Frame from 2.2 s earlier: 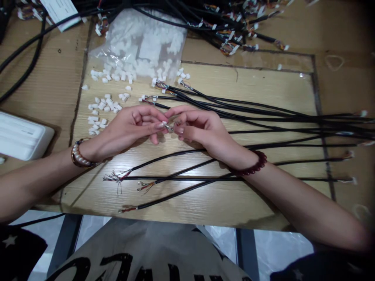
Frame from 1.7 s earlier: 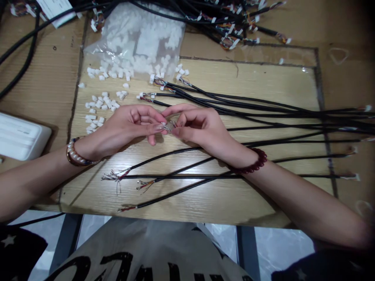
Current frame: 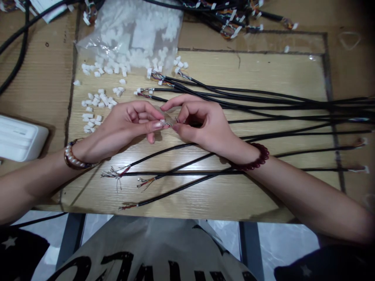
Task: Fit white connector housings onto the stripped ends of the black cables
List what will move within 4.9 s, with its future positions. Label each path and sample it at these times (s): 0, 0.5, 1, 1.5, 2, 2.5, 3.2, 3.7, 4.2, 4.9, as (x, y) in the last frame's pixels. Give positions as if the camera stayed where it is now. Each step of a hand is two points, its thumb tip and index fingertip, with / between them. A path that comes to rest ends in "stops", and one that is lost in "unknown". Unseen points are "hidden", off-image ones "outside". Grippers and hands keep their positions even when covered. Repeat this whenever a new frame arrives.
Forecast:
small white connector housing: (162, 122) (160, 116) (154, 110) (156, 113) (159, 116) (161, 120) (163, 124) (159, 116) (159, 113) (159, 111)
black cable with stripped end: (264, 119) (264, 118) (259, 116) (255, 114) (258, 116) (257, 116) (258, 117) (258, 117) (267, 114) (268, 114)
left hand: (170, 125)/(163, 123) (166, 117)/(162, 115) (162, 112)/(158, 110) (166, 115)/(159, 115) (166, 117)/(163, 117) (169, 120)/(164, 120) (170, 126)/(162, 124) (168, 119)/(162, 116) (168, 112)/(164, 113) (168, 110)/(160, 126)
right hand: (165, 128)/(183, 132) (169, 120)/(177, 126) unknown

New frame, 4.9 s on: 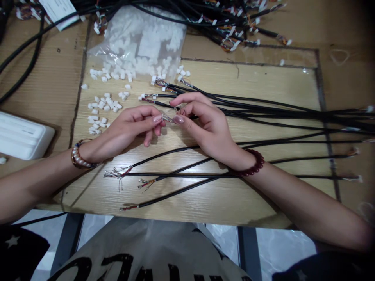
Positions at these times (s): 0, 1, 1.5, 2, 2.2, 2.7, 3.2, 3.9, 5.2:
small white connector housing: (163, 116) (162, 118) (162, 118) (162, 117) (162, 118) (163, 118) (163, 119) (166, 128) (167, 127)
left hand: (172, 115)/(163, 130) (173, 118)/(163, 131) (172, 119)/(163, 130) (172, 117)/(163, 129) (172, 117)/(164, 129) (173, 117)/(164, 131) (170, 119)/(164, 132) (174, 128)/(167, 138) (171, 127)/(166, 138)
right hand: (174, 118)/(179, 124) (175, 116)/(179, 123) (177, 122)/(178, 127) (177, 112)/(175, 120) (178, 115)/(180, 124) (169, 124)/(173, 121) (169, 125)/(179, 130) (170, 129)/(181, 133) (170, 128)/(180, 132)

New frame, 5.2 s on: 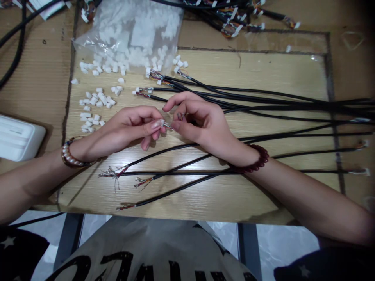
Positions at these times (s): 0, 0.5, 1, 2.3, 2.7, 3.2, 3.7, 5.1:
small white connector housing: (162, 123) (162, 123) (162, 122) (162, 122) (160, 116) (157, 114) (156, 118) (159, 123)
left hand: (167, 123)/(162, 135) (166, 123)/(163, 135) (165, 123)/(163, 135) (165, 122)/(164, 135) (163, 117)/(162, 127) (165, 115)/(162, 122) (161, 111)/(161, 123) (168, 122)/(160, 130)

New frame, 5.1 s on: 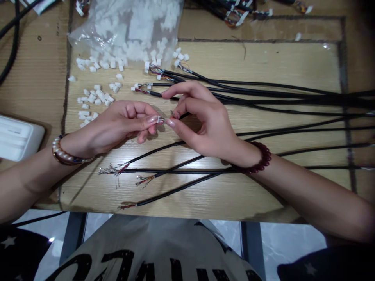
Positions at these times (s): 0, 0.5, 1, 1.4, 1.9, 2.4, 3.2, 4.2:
small white connector housing: (159, 119) (159, 119) (160, 121) (161, 120) (156, 110) stops
black cable with stripped end: (264, 109) (264, 109) (264, 109) (270, 110) (278, 109) (270, 107) stops
left hand: (168, 119)/(160, 127) (168, 117)/(163, 127) (170, 119)/(163, 129) (170, 118)/(163, 128) (164, 112)/(155, 119) (165, 111)/(156, 119) (163, 110)/(157, 121) (161, 113)/(161, 114)
right hand: (166, 123)/(176, 125) (167, 122)/(176, 126) (166, 124)/(174, 127) (167, 119)/(175, 125) (170, 108)/(177, 114) (170, 109)/(177, 113) (166, 120)/(171, 121) (168, 114)/(176, 119)

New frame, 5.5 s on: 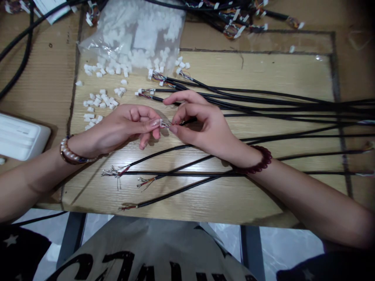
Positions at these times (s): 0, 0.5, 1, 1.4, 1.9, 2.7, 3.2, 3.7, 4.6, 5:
small white connector housing: (161, 123) (161, 122) (163, 130) (162, 126) (162, 127) (163, 131) (162, 135) (162, 136) (157, 119) (158, 120)
black cable with stripped end: (264, 116) (264, 115) (266, 112) (265, 111) (264, 111) (260, 112) (258, 113) (257, 114) (253, 127) (257, 127)
left hand: (169, 123)/(162, 131) (168, 121)/(162, 129) (171, 130)/(160, 140) (172, 130)/(165, 133) (174, 131)/(165, 134) (172, 134)/(165, 137) (170, 140)/(164, 143) (170, 143)/(164, 144) (156, 122)/(159, 122) (163, 124)/(161, 126)
right hand: (166, 128)/(175, 131) (168, 125)/(176, 129) (169, 132)/(174, 134) (169, 126)/(177, 127) (168, 127)/(177, 129) (167, 134)/(176, 132) (167, 137)/(176, 136) (165, 139)/(175, 137) (170, 124)/(175, 122) (172, 125)/(173, 127)

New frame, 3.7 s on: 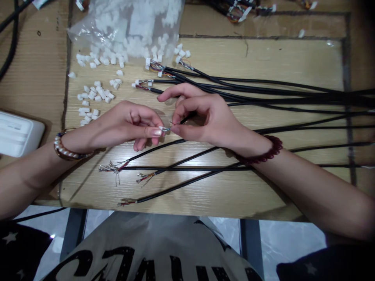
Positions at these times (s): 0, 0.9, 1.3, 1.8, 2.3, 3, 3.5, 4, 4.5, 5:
small white connector housing: (161, 130) (155, 111) (156, 112) (157, 112) (157, 112) (158, 118) (157, 121) (160, 116) stops
black cable with stripped end: (264, 102) (260, 116) (265, 116) stops
left hand: (169, 136)/(163, 138) (154, 114)/(158, 115) (161, 117)/(160, 118) (161, 117)/(161, 117) (162, 116)/(160, 117) (164, 116)/(161, 118) (163, 115)/(164, 113) (167, 122)/(163, 121) stops
right hand: (165, 132)/(175, 131) (169, 116)/(175, 114) (171, 117)/(172, 119) (172, 117)/(170, 119) (172, 117)/(174, 121) (169, 121)/(170, 123) (165, 119)/(174, 121) (169, 117)/(179, 122) (164, 122)/(176, 124) (164, 124)/(176, 124)

